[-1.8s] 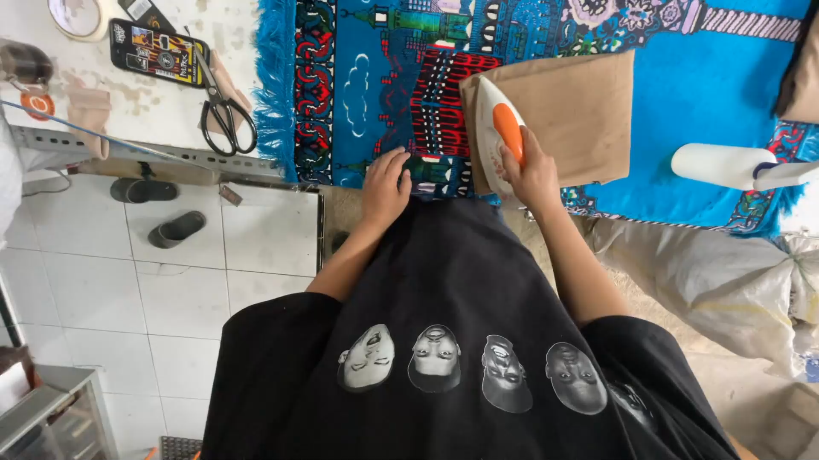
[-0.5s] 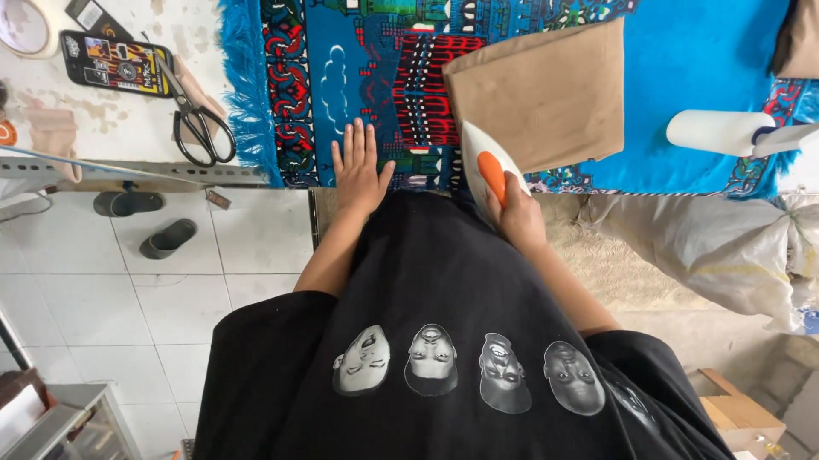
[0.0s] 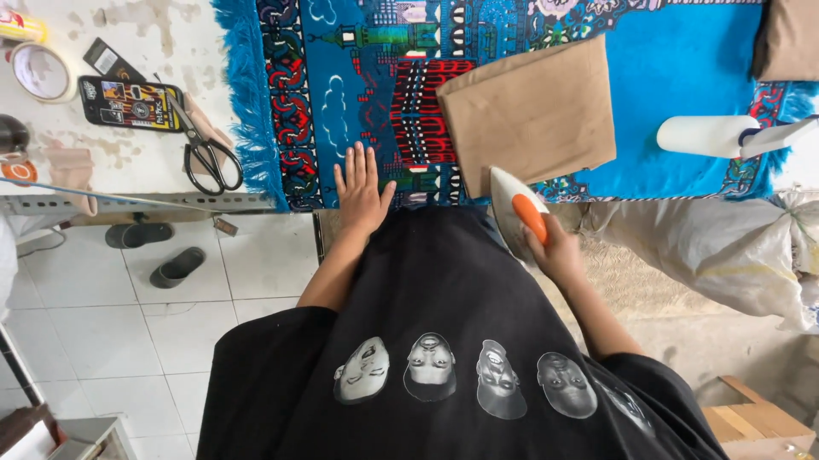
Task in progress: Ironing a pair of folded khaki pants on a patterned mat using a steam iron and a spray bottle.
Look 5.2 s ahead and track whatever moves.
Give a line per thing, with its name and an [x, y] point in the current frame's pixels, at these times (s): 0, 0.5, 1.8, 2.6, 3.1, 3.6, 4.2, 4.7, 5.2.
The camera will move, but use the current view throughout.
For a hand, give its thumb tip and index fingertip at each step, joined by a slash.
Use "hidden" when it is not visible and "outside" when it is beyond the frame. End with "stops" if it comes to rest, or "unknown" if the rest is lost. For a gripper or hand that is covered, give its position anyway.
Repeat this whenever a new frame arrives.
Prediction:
white and orange steam iron: [522, 213] [480, 129] [479, 125] [617, 94] [532, 115] [485, 140] [568, 93] [507, 91] [597, 71]
left hand: [393, 181]/[370, 147] [394, 182]/[370, 148] [392, 185]/[370, 149] [458, 145]/[456, 101] [423, 132]/[412, 102] [385, 168]/[363, 136] stops
right hand: [526, 232]/[538, 217] [477, 138]/[495, 129] [477, 126]/[497, 121] [643, 60]/[636, 75] [532, 104]/[535, 116] [470, 143]/[491, 139] [575, 64]/[578, 74] [492, 78]/[516, 82] [612, 30]/[630, 48]

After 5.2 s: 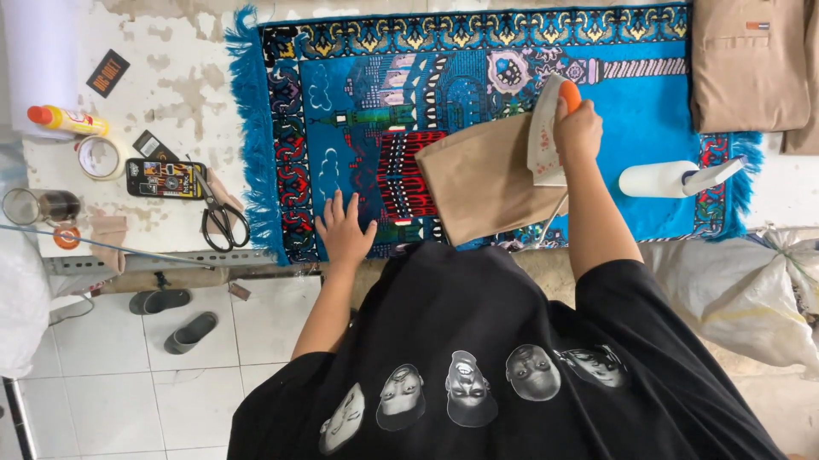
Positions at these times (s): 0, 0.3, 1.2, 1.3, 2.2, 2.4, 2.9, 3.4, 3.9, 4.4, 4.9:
white and orange steam iron: [553, 130] [539, 140] [542, 128] [512, 135] [487, 139] [542, 130] [517, 142] [470, 156] [466, 160] [536, 132] [516, 139]
left hand: [373, 222]/[355, 194] [429, 165]/[421, 158] [427, 163]/[423, 158] stops
right hand: [558, 98]/[578, 111] [543, 113]/[549, 122] [547, 98]/[551, 110] [511, 117]/[518, 120] [480, 123]/[505, 127] [545, 107]/[567, 117] [516, 129]/[526, 138] [463, 139]/[483, 144] [457, 149]/[482, 153] [538, 105]/[560, 115] [515, 121]/[523, 128]

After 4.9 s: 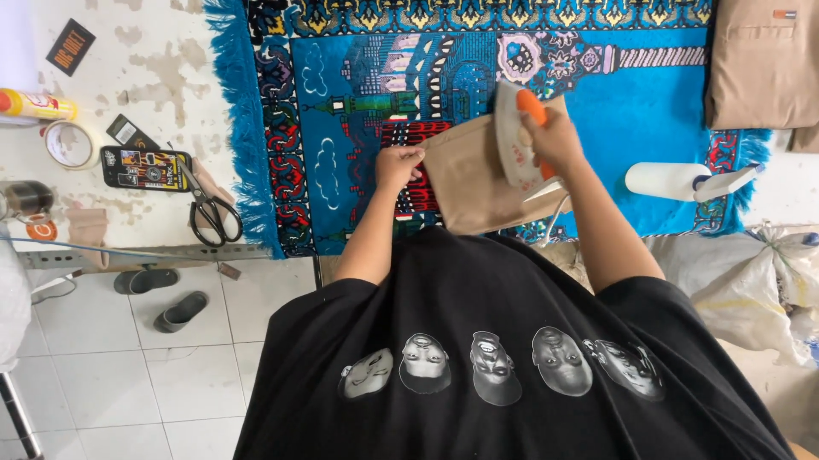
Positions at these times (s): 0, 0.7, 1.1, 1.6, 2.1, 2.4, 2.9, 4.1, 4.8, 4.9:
white and orange steam iron: [522, 133] [542, 127] [527, 136] [502, 135] [488, 149] [475, 145] [550, 127] [484, 184] [461, 208] [459, 191]
left hand: [423, 153]/[422, 147] [421, 154]/[421, 153] [420, 155]/[419, 149] [418, 156]/[419, 152] [420, 160]/[420, 152] [426, 167]/[417, 153] [416, 156]/[413, 150] [375, 222]/[358, 195] stops
right hand: [523, 115]/[530, 121] [549, 101]/[568, 114] [527, 115]/[535, 125] [499, 121]/[524, 128] [487, 130]/[498, 137] [468, 126]/[494, 131] [558, 92]/[565, 105] [479, 184]/[493, 182] [453, 211]/[474, 220] [453, 193]/[475, 201]

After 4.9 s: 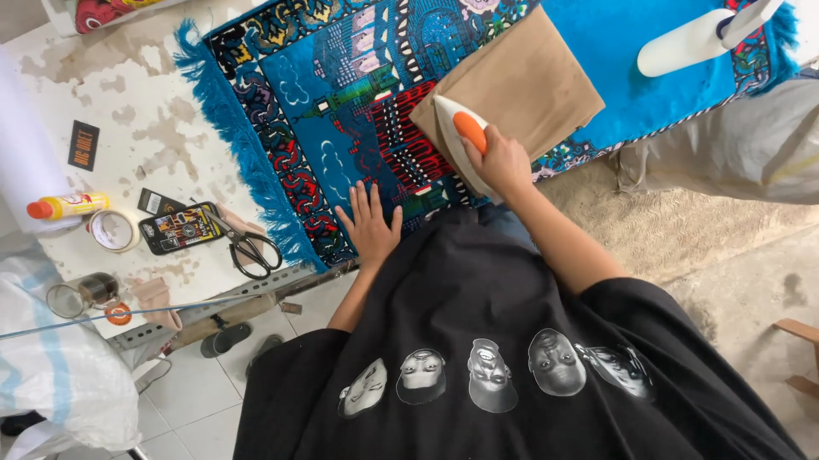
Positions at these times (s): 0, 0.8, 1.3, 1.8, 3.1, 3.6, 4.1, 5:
white and orange steam iron: [468, 141] [466, 167] [496, 204] [500, 189] [479, 183] [518, 124] [497, 128] [533, 198]
left hand: [399, 206]/[373, 184] [377, 189]/[351, 164] stops
right hand: [462, 144]/[488, 145] [458, 180]/[482, 178] [489, 223]/[511, 218] [500, 205]/[519, 198] [474, 199]/[493, 186] [538, 136]/[529, 127] [515, 128]/[509, 138] [554, 205]/[560, 188]

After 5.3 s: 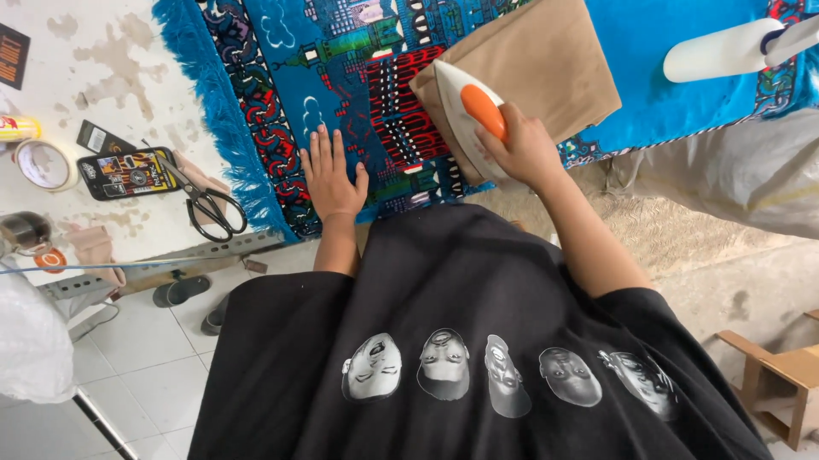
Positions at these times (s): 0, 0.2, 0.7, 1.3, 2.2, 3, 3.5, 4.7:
white and orange steam iron: [473, 118] [468, 111] [478, 115] [482, 144] [460, 108] [516, 105] [484, 148] [580, 66]
right hand: [477, 134]/[496, 120] [466, 121]/[488, 114] [477, 123]/[498, 118] [487, 156]/[504, 149] [459, 119]/[478, 110] [522, 108]/[537, 101] [491, 158]/[508, 151] [592, 43]/[601, 37]

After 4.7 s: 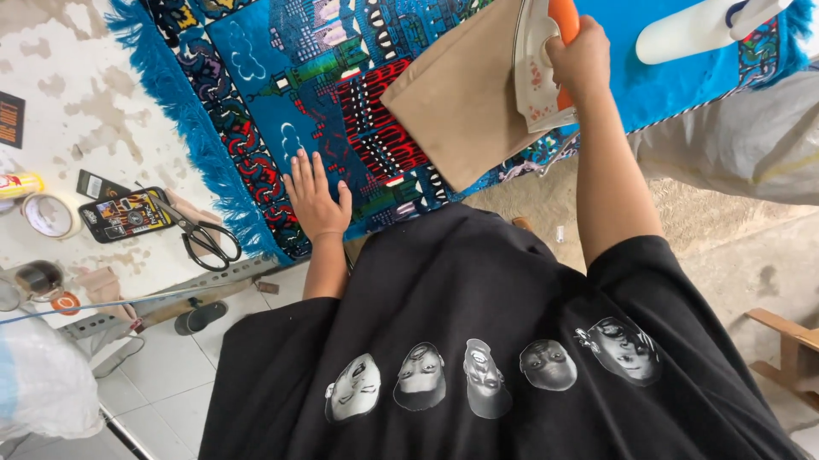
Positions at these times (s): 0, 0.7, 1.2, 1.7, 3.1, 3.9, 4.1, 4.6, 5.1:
white and orange steam iron: [546, 61] [435, 105] [473, 177] [473, 172] [458, 132] [459, 119] [436, 121] [430, 103] [512, 45]
left hand: [341, 181]/[314, 152] [342, 179]/[316, 150] [344, 178]/[317, 151] [399, 95]/[386, 104] [393, 96]/[386, 104] [386, 99]/[382, 104] [378, 99]/[373, 102] [378, 98]/[367, 100] [402, 99]/[374, 90]
right hand: [554, 38]/[563, 31] [446, 128]/[451, 111] [480, 197]/[485, 184] [481, 193]/[489, 185] [474, 150]/[484, 148] [478, 137]/[470, 129] [456, 136]/[458, 134] [445, 117]/[449, 112] [528, 51]/[527, 40]

